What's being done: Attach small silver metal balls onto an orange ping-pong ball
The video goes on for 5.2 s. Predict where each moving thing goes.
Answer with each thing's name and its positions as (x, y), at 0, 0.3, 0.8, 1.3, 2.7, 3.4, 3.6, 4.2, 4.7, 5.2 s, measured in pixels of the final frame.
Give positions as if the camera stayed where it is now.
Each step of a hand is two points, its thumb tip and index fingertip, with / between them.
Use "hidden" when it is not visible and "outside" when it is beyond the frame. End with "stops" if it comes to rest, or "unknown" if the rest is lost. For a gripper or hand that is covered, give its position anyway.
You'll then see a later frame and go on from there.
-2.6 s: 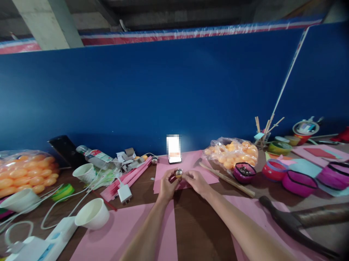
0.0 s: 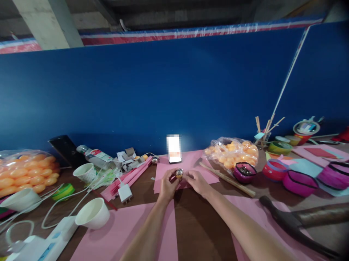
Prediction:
small hammer with light wooden handle: (225, 178) (225, 178) (225, 178) (225, 178) (225, 178) (225, 178) (225, 178) (225, 178) (224, 179) (215, 179)
left hand: (182, 178)/(178, 169) (181, 178)/(179, 169) (182, 178)/(179, 170) (181, 179)/(180, 170) (181, 179)/(181, 171) (182, 179)/(181, 170) (183, 179)/(180, 170) (181, 175)/(180, 170) (171, 170)/(173, 166) (178, 174)/(174, 166)
right hand: (184, 175)/(183, 180) (184, 175)/(184, 180) (184, 176)/(184, 178) (184, 176)/(183, 174) (183, 176)/(182, 175) (183, 175)/(182, 175) (185, 173)/(183, 173) (186, 174)/(184, 172) (207, 169)/(202, 166) (201, 169)/(195, 161)

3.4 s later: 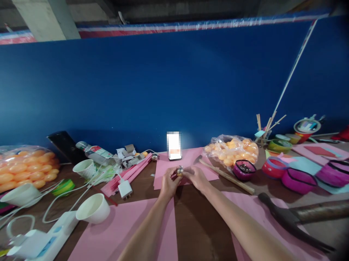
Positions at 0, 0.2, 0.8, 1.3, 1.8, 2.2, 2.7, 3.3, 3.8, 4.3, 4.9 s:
small hammer with light wooden handle: (225, 175) (225, 175) (225, 175) (224, 176) (214, 177) (205, 177) stops
left hand: (182, 176)/(181, 167) (183, 176)/(180, 167) (181, 172)/(180, 167) (171, 167)/(173, 163) (178, 171)/(174, 163) (179, 172)/(175, 165) stops
right hand: (183, 172)/(182, 172) (185, 170)/(183, 170) (185, 171)/(184, 169) (206, 167)/(202, 163) (200, 166)/(195, 158) (190, 171)/(182, 161) stops

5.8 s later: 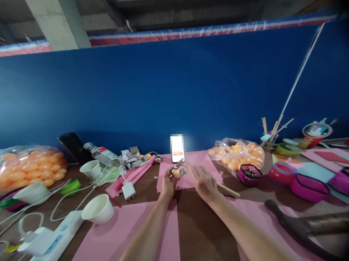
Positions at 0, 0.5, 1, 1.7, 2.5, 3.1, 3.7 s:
small hammer with light wooden handle: (208, 180) (209, 177) (226, 175) (229, 178) stops
left hand: (180, 174)/(176, 166) (182, 174)/(177, 166) (181, 172)/(177, 166) (181, 172)/(176, 166) (173, 169)/(172, 167) stops
right hand: (195, 172)/(188, 163) (193, 172)/(187, 163) (209, 164)/(205, 160) (211, 165)/(208, 163) (197, 170)/(193, 165) (191, 176)/(187, 174) (195, 173)/(191, 171)

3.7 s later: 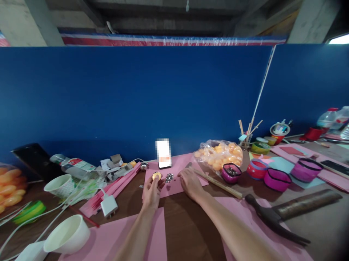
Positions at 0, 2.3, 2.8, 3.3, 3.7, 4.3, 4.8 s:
orange ping-pong ball with silver studs: (156, 176) hidden (164, 177) stops
right hand: (182, 177)/(179, 176) (179, 182)/(177, 180) stops

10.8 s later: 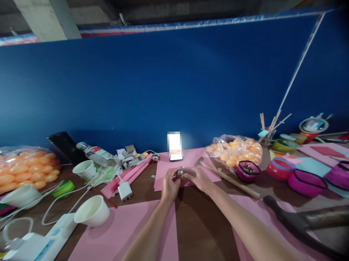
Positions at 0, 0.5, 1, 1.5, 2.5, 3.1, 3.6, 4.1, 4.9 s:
orange ping-pong ball with silver studs: (180, 173) (180, 173) (180, 173) (180, 173) (180, 172) (180, 171) (170, 169) (170, 168) (173, 169)
small hammer with light wooden handle: (229, 178) (229, 178) (229, 178) (229, 178) (229, 178) (229, 178) (226, 178) (221, 176) (207, 172)
left hand: (181, 178)/(182, 169) (181, 177)/(182, 168) (181, 177)/(183, 169) (181, 178)/(183, 169) (184, 177)/(181, 167) (181, 172)/(180, 168) (166, 167)/(171, 168) (166, 167)/(170, 167) (176, 171)/(171, 165)
right hand: (184, 175)/(181, 170) (184, 175)/(180, 170) (184, 175)/(180, 170) (185, 175)/(180, 171) (186, 172)/(182, 168) (186, 173)/(183, 169) (209, 169)/(204, 165) (208, 167)/(206, 167) (194, 167)/(193, 167)

